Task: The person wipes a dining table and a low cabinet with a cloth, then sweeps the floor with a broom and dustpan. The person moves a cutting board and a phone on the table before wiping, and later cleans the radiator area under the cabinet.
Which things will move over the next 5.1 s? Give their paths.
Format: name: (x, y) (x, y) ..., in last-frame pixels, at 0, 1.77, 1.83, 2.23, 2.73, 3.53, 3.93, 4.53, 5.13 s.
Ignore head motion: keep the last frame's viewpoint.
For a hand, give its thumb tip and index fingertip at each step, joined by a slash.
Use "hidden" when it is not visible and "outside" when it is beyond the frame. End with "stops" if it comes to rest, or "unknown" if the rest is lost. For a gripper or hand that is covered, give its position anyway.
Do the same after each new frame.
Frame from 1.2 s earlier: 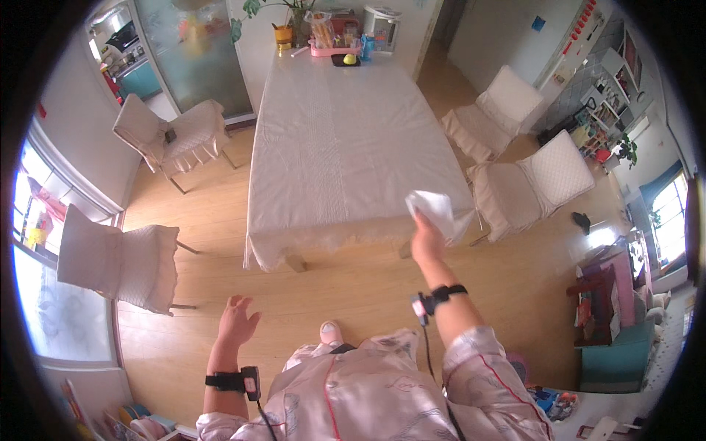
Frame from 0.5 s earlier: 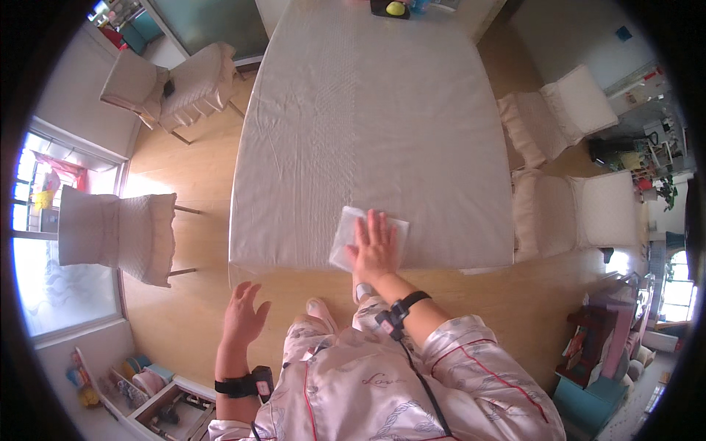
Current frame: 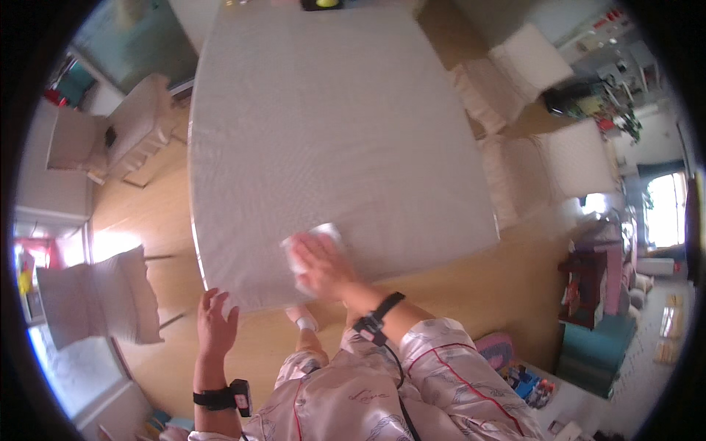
white wiping cloth: (311, 247) (403, 76) (387, 68) (314, 156) (221, 314) (222, 308) (226, 300) (244, 302) (355, 200)
left hand: (236, 312)/(226, 294) (250, 310)/(216, 270) (250, 310)/(217, 270) (255, 302)/(220, 266) (206, 330)/(173, 322) (214, 308)/(221, 303) (210, 294)/(220, 290) (215, 287)/(224, 285) (229, 222)/(233, 209)
right hand: (309, 271)/(302, 244) (388, 88)/(410, 81) (361, 79)/(383, 68) (204, 192)/(199, 157) (253, 334)/(225, 304) (230, 319)/(232, 287) (238, 302)/(243, 290) (270, 274)/(268, 272) (399, 181)/(405, 175)

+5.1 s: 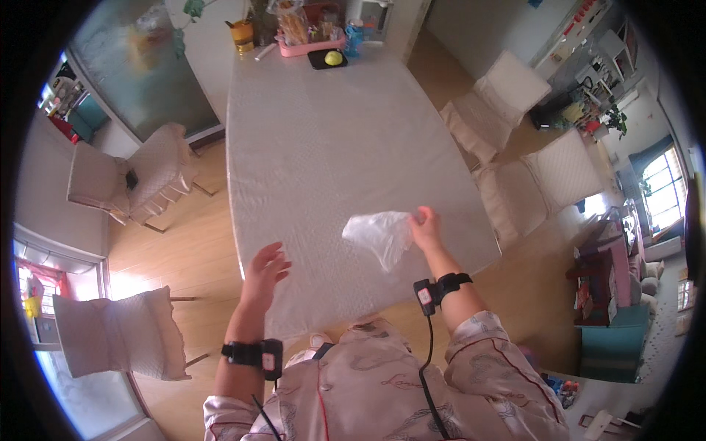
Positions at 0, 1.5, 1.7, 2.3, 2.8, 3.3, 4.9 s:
white wiping cloth: (379, 235) (259, 140) (247, 142) (415, 96) (448, 157) (407, 261) (279, 206)
left hand: (280, 257)/(280, 247) (283, 284)/(254, 242) (280, 287)/(251, 245) (273, 284)/(243, 240) (276, 274)/(247, 233) (308, 286)/(283, 253) (296, 321)/(264, 289)
right hand: (415, 215)/(418, 210) (243, 163)/(241, 139) (233, 163)/(229, 138) (401, 98)/(414, 90) (437, 168)/(451, 156) (395, 271)/(403, 260) (288, 246)/(266, 227)

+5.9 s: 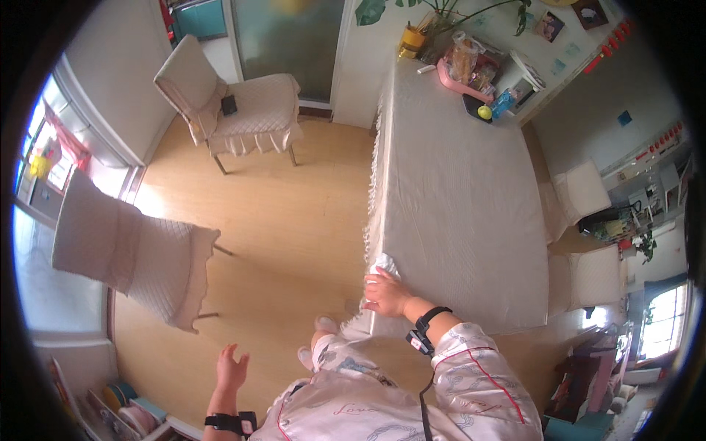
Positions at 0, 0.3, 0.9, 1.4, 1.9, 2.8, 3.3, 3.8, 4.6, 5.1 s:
white wiping cloth: (384, 268) (393, 214) (401, 139) (403, 102) (396, 88) (466, 169) (461, 175) (426, 82) (410, 190) (405, 176)
small white tube: (426, 68) (426, 68) (426, 68) (426, 68) (426, 68) (421, 71) (411, 58) (373, 54) (401, 63) (403, 66)
left hand: (247, 356)/(236, 346) (243, 301)/(234, 286) (253, 179)/(247, 176) (300, 105)/(297, 105) (366, 85)/(367, 83) (404, 83)/(406, 80) (392, 72)/(395, 68) (352, 67)/(357, 63) (380, 70)/(384, 68) (383, 72)/(388, 71)
right hand: (364, 307)/(371, 300) (364, 239)/(373, 241) (374, 143)/(380, 136) (380, 101)/(387, 92) (384, 89)/(392, 81) (451, 163)/(467, 165) (445, 162)/(463, 175) (407, 69)/(426, 76) (395, 177)/(412, 189) (395, 178)/(404, 181)

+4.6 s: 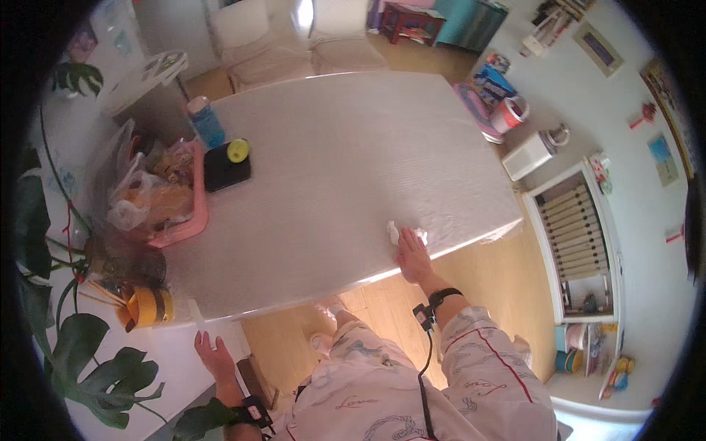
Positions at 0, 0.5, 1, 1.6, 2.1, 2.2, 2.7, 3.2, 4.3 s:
white wiping cloth: (405, 234) (396, 245) (368, 227) (243, 235) (447, 161) (479, 183) (462, 238) hidden (496, 230)
small white tube: (196, 314) (201, 309) (202, 297) (198, 280) (175, 261) (178, 260) (201, 255) stops
left hand: (217, 339)/(205, 333) (217, 333)/(207, 327) (217, 320)/(206, 315) (215, 305)/(200, 302) (199, 276)/(179, 275) (200, 273)/(180, 270) (236, 275)/(215, 265) (304, 284)/(280, 271) (435, 253)/(420, 230)
right hand: (392, 255)/(398, 232) (401, 254)/(403, 244) (400, 216)/(401, 208) (251, 267)/(240, 232) (428, 173)/(444, 160) (460, 191)/(477, 183) (463, 232)/(456, 241) (489, 214)/(496, 205) (501, 222)/(500, 226)

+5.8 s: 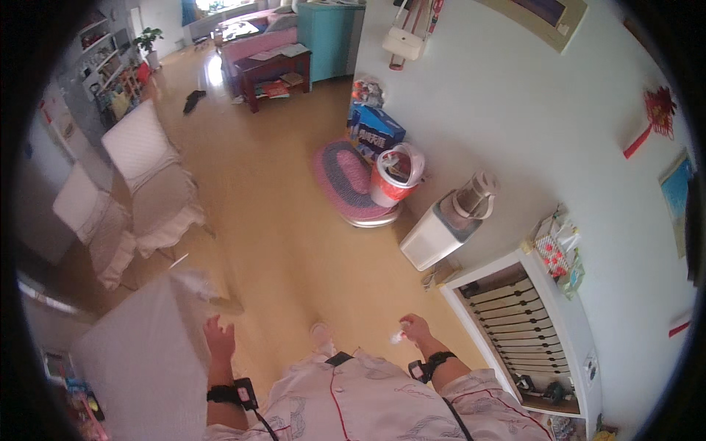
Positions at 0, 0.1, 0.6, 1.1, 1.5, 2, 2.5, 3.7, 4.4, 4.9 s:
white wiping cloth: (397, 336) (390, 310) (403, 175) hidden hidden hidden hidden hidden hidden hidden
left hand: (232, 326)/(219, 313) (230, 290)/(220, 274) (200, 249)/(191, 248) (206, 141)/(204, 148) (201, 116)/(199, 122) (191, 121)/(191, 122) (169, 96)/(168, 98) (178, 63)/(177, 66) (194, 38)/(194, 39) (192, 42)/(192, 43)
right hand: (402, 326)/(400, 321) (398, 299)/(397, 293) (406, 180)/(411, 179) (337, 158)/(339, 163) (309, 113)/(308, 114) (258, 69)/(258, 70) (242, 78)/(244, 79) (210, 43)/(210, 44) (226, 42)/(227, 42) (227, 20)/(227, 21)

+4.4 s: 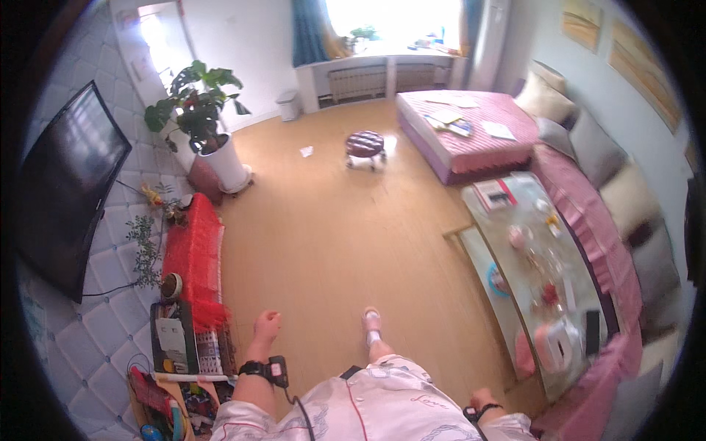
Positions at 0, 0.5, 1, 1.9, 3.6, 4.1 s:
left hand: (277, 318)/(277, 320) (261, 295)/(265, 302) (279, 130)/(280, 132) (278, 41)/(279, 43) (173, 86)/(173, 87) (154, 123)/(155, 124)
right hand: (462, 398)/(465, 398) (376, 169)/(377, 172) (392, 177)/(394, 180) (281, 33)/(280, 33) unknown

